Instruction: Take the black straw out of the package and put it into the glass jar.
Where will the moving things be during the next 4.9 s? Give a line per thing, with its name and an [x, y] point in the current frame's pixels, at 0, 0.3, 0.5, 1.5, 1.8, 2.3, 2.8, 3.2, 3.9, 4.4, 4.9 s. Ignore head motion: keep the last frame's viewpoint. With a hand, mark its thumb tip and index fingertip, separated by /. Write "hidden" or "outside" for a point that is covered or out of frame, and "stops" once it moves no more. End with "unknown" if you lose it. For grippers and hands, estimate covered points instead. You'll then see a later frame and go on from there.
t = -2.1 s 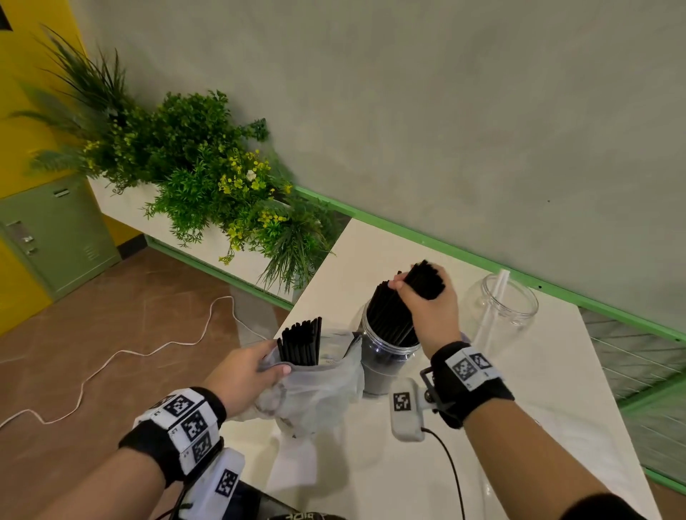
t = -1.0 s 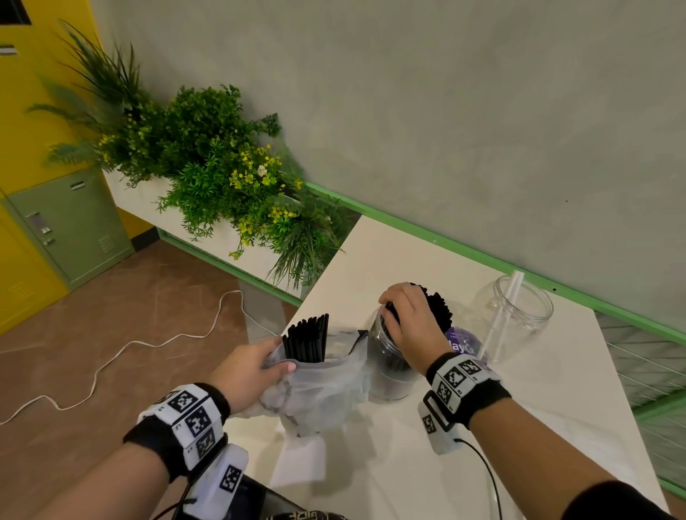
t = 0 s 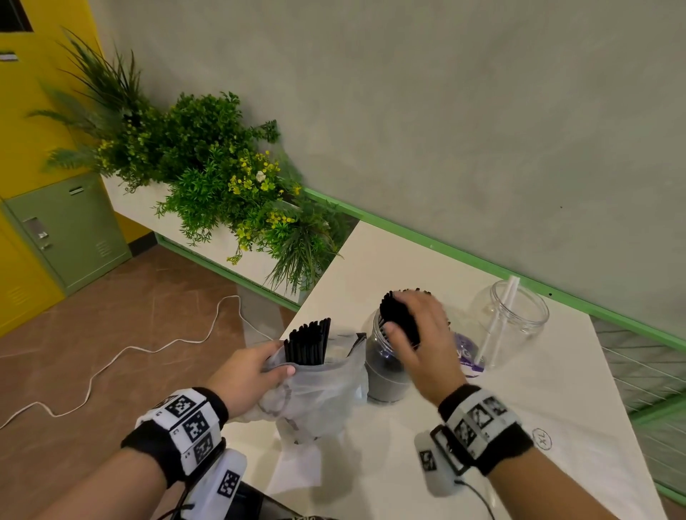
bundle of black straws: [397, 317] [416, 319] [416, 319] [416, 319] [416, 319] [416, 319] [416, 319] [416, 319] [416, 319] [416, 319] hidden
bundle of black straws: [308, 346] [325, 351] [329, 353] [364, 370] [386, 364] [475, 337] [471, 322] [463, 289] [454, 282] [453, 279] [420, 320]
translucent plastic bag for black straws: [319, 393] [310, 415] [313, 416] [330, 425] [341, 423] [352, 435] [367, 430] stops
left hand: [293, 367]/[296, 344] [305, 383]/[317, 366] [304, 385]/[315, 359] [316, 393]/[332, 374] [321, 393]/[329, 383] [323, 427]/[315, 423] [314, 413]/[316, 384] [372, 368]/[357, 320] [401, 341]/[385, 310] [401, 343]/[384, 311] [390, 322]/[381, 301]
right hand: [389, 324]/[395, 293] [294, 369]/[331, 308] [315, 352]/[319, 337] [343, 370]/[356, 349] [379, 341]/[389, 335] [480, 297]/[486, 291] [472, 280]/[478, 276] [467, 246]/[478, 240] [464, 234]/[470, 232] [465, 229]/[470, 230] [406, 310]/[423, 295]

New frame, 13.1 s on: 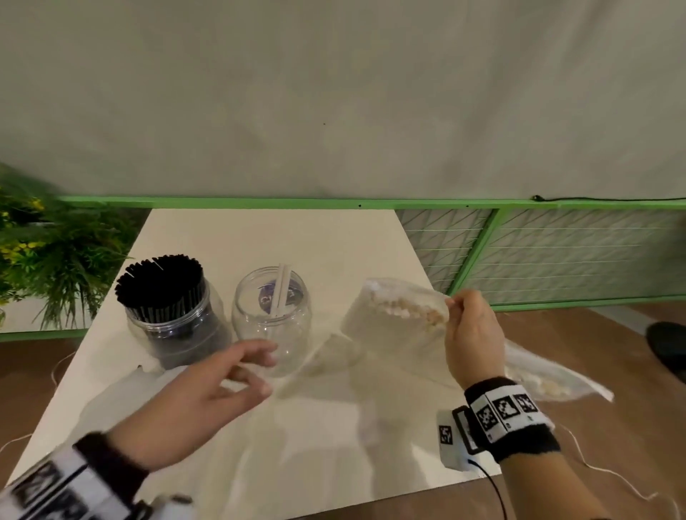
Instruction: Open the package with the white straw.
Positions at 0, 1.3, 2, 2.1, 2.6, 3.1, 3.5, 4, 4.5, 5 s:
clear zip bag for white straws: hidden [380, 342] [351, 353] [352, 354] [367, 351] [399, 305] [376, 273] [350, 298] [351, 321] [362, 340]
bundle of white straws: hidden [351, 366] [352, 364] [353, 365] [368, 360] [399, 314] [385, 281] [356, 306] [354, 332] [364, 360]

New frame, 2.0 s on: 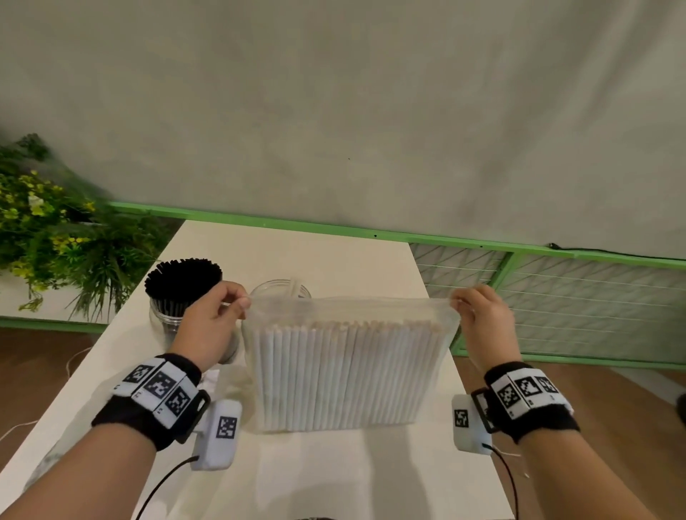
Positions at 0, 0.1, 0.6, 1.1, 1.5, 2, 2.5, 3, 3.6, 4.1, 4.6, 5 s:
clear zip bag for white straws: [345, 365] [346, 366] [362, 366] [394, 323] [376, 291] [349, 312] [348, 332] [354, 349] [367, 335] [362, 348] [368, 350] [349, 372]
bundle of white straws: [345, 375] [346, 377] [361, 375] [393, 332] [384, 299] [354, 320] [349, 343] [354, 368] [364, 381] [359, 388] [361, 384] [354, 397]
left hand: [243, 300]/[248, 304] [242, 302]/[247, 306] [353, 333]/[340, 266] [364, 304]/[359, 290] [326, 305]/[317, 286] [302, 315]/[299, 299] [303, 331]/[306, 318] [302, 318]/[311, 315] [276, 295]/[296, 292] [281, 308]/[283, 313] [317, 306]/[320, 309] [334, 302]/[334, 321]
right hand: [461, 303]/[453, 301] [467, 305]/[457, 303] [467, 311]/[457, 310] [499, 324]/[534, 313] [441, 311]/[447, 297] [415, 316]/[418, 306] [413, 308]/[419, 290] [463, 287]/[440, 293] [489, 271]/[464, 279] [458, 292]/[453, 305] [359, 340]/[397, 266] [363, 370]/[368, 367]

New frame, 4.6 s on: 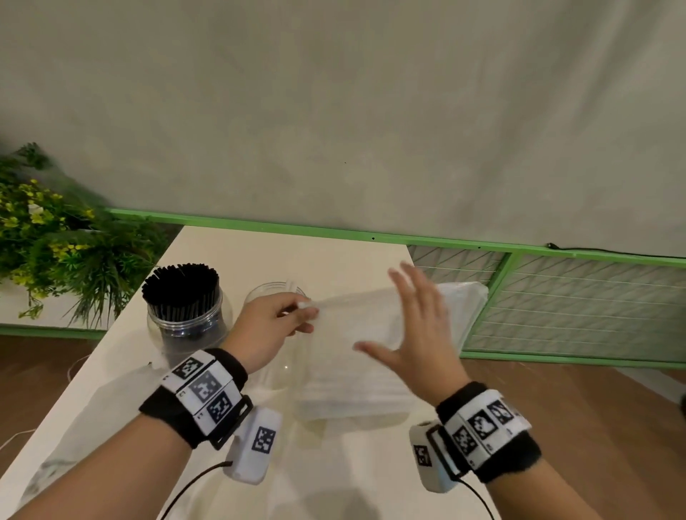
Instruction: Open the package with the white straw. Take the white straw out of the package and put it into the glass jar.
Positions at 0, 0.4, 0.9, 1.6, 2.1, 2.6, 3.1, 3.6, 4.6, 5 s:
clear zip bag for white straws: [362, 352] [344, 375] [277, 328] [142, 347] [173, 357] [167, 357] [144, 353] [140, 354] [138, 373] [161, 357]
bundle of white straws: [356, 386] [350, 399] [251, 352] [107, 353] [156, 346] [144, 347] [125, 356] [116, 360] [126, 359] [138, 355]
left hand: [312, 308]/[315, 312] [328, 305]/[328, 323] [256, 389]/[246, 337] [83, 385]/[88, 345] [129, 390]/[125, 362] [94, 331]/[100, 298] [41, 354]/[70, 323] [70, 324]/[48, 341] [65, 388]/[72, 348] [137, 365]/[146, 301]
right hand: [353, 342]/[390, 268] [359, 372]/[365, 369] [305, 321]/[288, 327] [141, 387]/[149, 392] unknown

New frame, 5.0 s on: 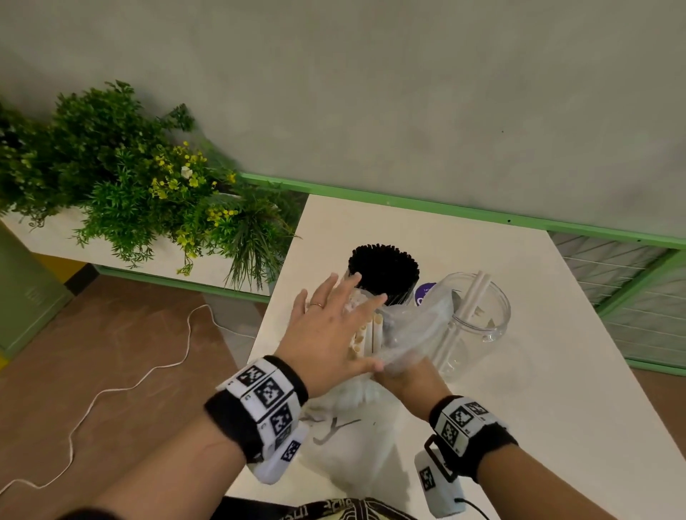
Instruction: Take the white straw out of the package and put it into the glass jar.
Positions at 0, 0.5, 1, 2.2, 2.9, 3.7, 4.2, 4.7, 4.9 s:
clear zip bag for white straws: [386, 348] [368, 366] [366, 367] [364, 387] [359, 392] [356, 406] [344, 397] [331, 401] [330, 400]
bundle of white straws: [362, 343] [360, 355] [351, 342] [365, 366] [349, 373] [346, 377] [337, 351] stops
left hand: [385, 359]/[384, 292] [375, 343]/[365, 289] [363, 352]/[343, 278] [369, 375]/[372, 295] [368, 347]/[368, 336] [361, 343]/[362, 335] [331, 307]/[321, 281] [284, 373]/[292, 371] [286, 372]/[289, 361]
right hand: [367, 373]/[381, 382] [391, 316]/[394, 306] [412, 324]/[396, 319] [387, 376]/[381, 341] [390, 379]/[380, 380] [366, 437]/[374, 361] [353, 415]/[371, 340] [344, 410]/[366, 345] [346, 405]/[367, 349]

